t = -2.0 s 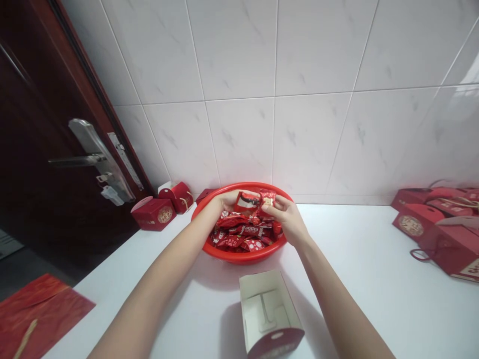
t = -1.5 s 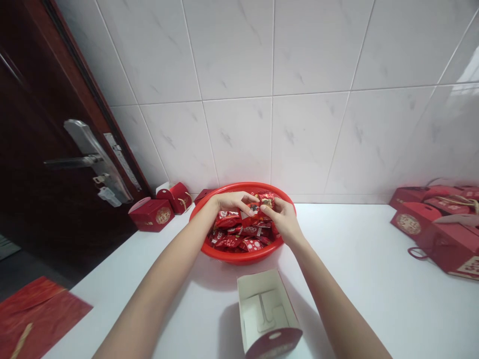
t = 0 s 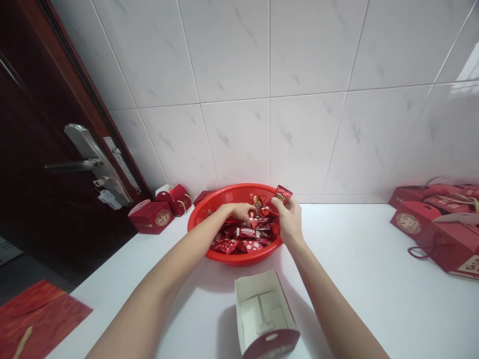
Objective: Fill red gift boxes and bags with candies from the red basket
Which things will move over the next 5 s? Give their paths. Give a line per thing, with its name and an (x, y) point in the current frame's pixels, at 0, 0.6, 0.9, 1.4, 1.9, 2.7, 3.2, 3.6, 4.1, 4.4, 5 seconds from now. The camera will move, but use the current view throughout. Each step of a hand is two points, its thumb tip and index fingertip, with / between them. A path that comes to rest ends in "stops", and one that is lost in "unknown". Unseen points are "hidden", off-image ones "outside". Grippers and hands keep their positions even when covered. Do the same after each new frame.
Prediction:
bunch of red wrapped candies: (283, 194) (282, 194) (283, 194) (283, 194) (282, 194) (283, 194) (295, 196) (295, 195) stops
left hand: (249, 220)/(259, 212) (245, 204)/(245, 191) (243, 196)/(241, 186) (237, 206)/(240, 199) (244, 201)/(239, 180) (251, 230)/(252, 223) (253, 216)/(258, 197) (252, 200)/(256, 198) (274, 241)/(273, 228) (270, 241)/(270, 229) (245, 210)/(239, 207)
right hand: (273, 197)/(275, 196) (272, 197)/(273, 194) (272, 197)/(273, 193) (271, 197)/(273, 195) (272, 197)/(273, 194) (272, 197)/(274, 195) (286, 194)/(290, 197) (286, 193)/(290, 197) (286, 193)/(289, 197) (285, 194)/(289, 199) (281, 196)/(284, 196)

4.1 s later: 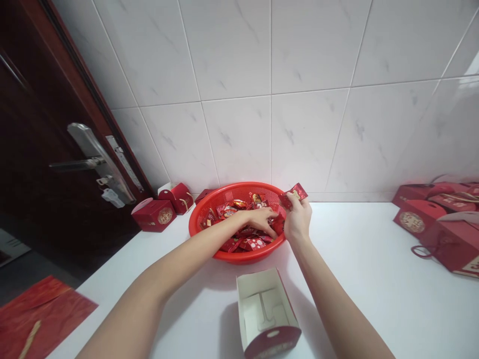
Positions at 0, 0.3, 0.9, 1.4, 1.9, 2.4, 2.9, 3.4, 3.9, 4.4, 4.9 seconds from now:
red polka-dot candy packet: hidden hidden hidden hidden hidden hidden (271, 218) (271, 218) (271, 218) (271, 218) (274, 208)
left hand: (275, 239)/(274, 227) (271, 239)/(271, 227) (246, 208)/(240, 205) (263, 226)/(266, 220) unknown
right hand: (287, 191)/(290, 195) (286, 192)/(290, 197) (283, 194)/(285, 195) (282, 194)/(285, 195) (281, 194)/(284, 195) (281, 194)/(283, 194) (280, 194)/(283, 195) (280, 194)/(282, 194) stops

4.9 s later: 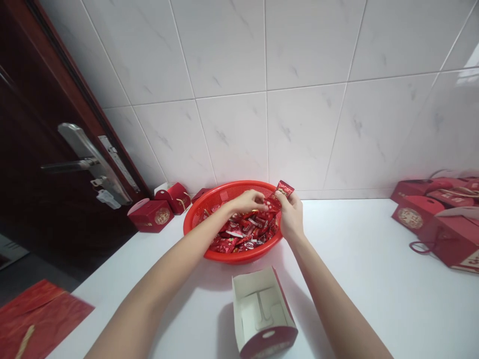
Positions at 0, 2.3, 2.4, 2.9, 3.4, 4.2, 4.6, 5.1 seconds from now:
bunch of red wrapped candies: (284, 189) (283, 196) (283, 196) (284, 208) (284, 206) (283, 188) (279, 191) (280, 193)
red polka-dot candy packet: (271, 206) (272, 189) (272, 189) (272, 200) (275, 197) (263, 180) (269, 191) (271, 192)
left hand: (270, 211)/(263, 209) (269, 196)/(270, 198) (275, 195)/(273, 199) (274, 204)/(265, 209) (277, 204)/(276, 206) (274, 190)/(273, 186) (269, 193)/(270, 201) (240, 207)/(240, 207)
right hand: (276, 191)/(276, 192) (274, 196)/(276, 190) (275, 196)/(276, 189) (287, 195)/(289, 188) (288, 195)/(289, 185) (276, 189)/(280, 188) stops

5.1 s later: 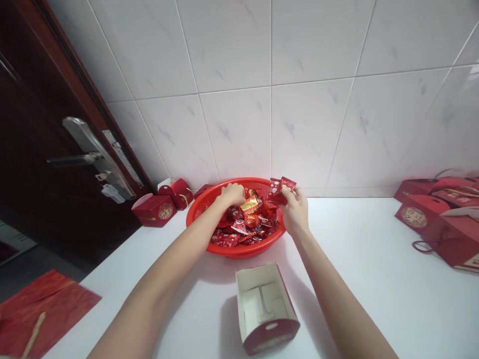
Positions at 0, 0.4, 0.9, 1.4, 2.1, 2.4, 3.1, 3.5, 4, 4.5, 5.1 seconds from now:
bunch of red wrapped candies: (283, 189) (283, 189) (284, 191) (282, 193) (284, 190) (277, 195) (264, 189) (277, 183) (279, 183) (276, 185) (276, 186)
red and gold snack packet: (251, 201) (251, 196) (260, 175) (260, 180) (254, 189) (250, 188) (258, 188) (276, 180) stops
small red candy with white emblem: hidden hidden hidden hidden hidden hidden hidden hidden (249, 182) (258, 185) (266, 190)
left hand: (243, 203)/(242, 204) (250, 198)/(246, 198) (255, 182)/(254, 183) (260, 186)/(258, 176) (253, 186)/(256, 181) (253, 178)/(251, 175) (255, 180)/(258, 182) (254, 204)/(249, 202) (257, 181)/(255, 179) (267, 186)/(266, 182) (230, 204)/(235, 198)
right hand: (281, 185)/(284, 187) (282, 186)/(281, 183) (285, 187)/(285, 184) (283, 186)/(283, 184) (285, 185)/(284, 183) (272, 191)/(270, 196) (259, 192)/(265, 189) (274, 188)/(280, 185) (274, 186)/(275, 184) (262, 190)/(269, 182) (264, 190)/(271, 183)

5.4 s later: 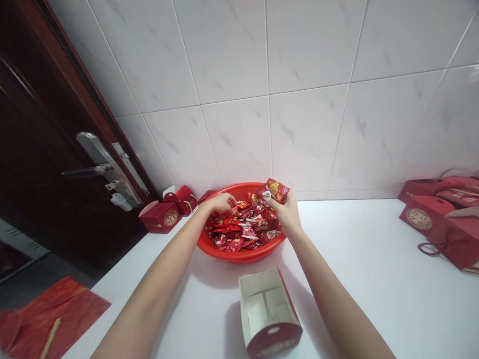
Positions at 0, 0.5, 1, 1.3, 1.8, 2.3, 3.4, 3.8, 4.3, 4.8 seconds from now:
left hand: (236, 215)/(236, 206) (254, 209)/(256, 206) (253, 237)/(262, 235) (263, 196)/(261, 190) (271, 199)/(271, 192) (269, 202)/(277, 181) (227, 254)/(237, 241) (235, 247)/(242, 232) (242, 218)/(248, 204) (247, 206)/(247, 198)

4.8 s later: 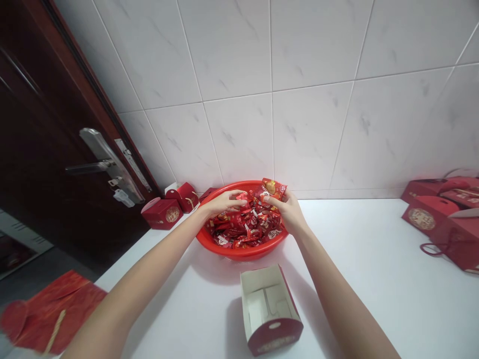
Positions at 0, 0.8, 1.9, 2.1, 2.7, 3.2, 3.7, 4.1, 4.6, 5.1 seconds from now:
red and white lettered candy: hidden hidden hidden hidden hidden hidden hidden (230, 222) (240, 201) (244, 195)
left hand: (249, 204)/(249, 196) (243, 233)/(247, 231) (240, 208)/(240, 200) (239, 208)/(241, 200) (225, 252)/(244, 231) (235, 236)/(241, 236) (221, 246)/(239, 241) (230, 232)/(237, 220) (244, 203)/(245, 196) (244, 200)/(242, 186)

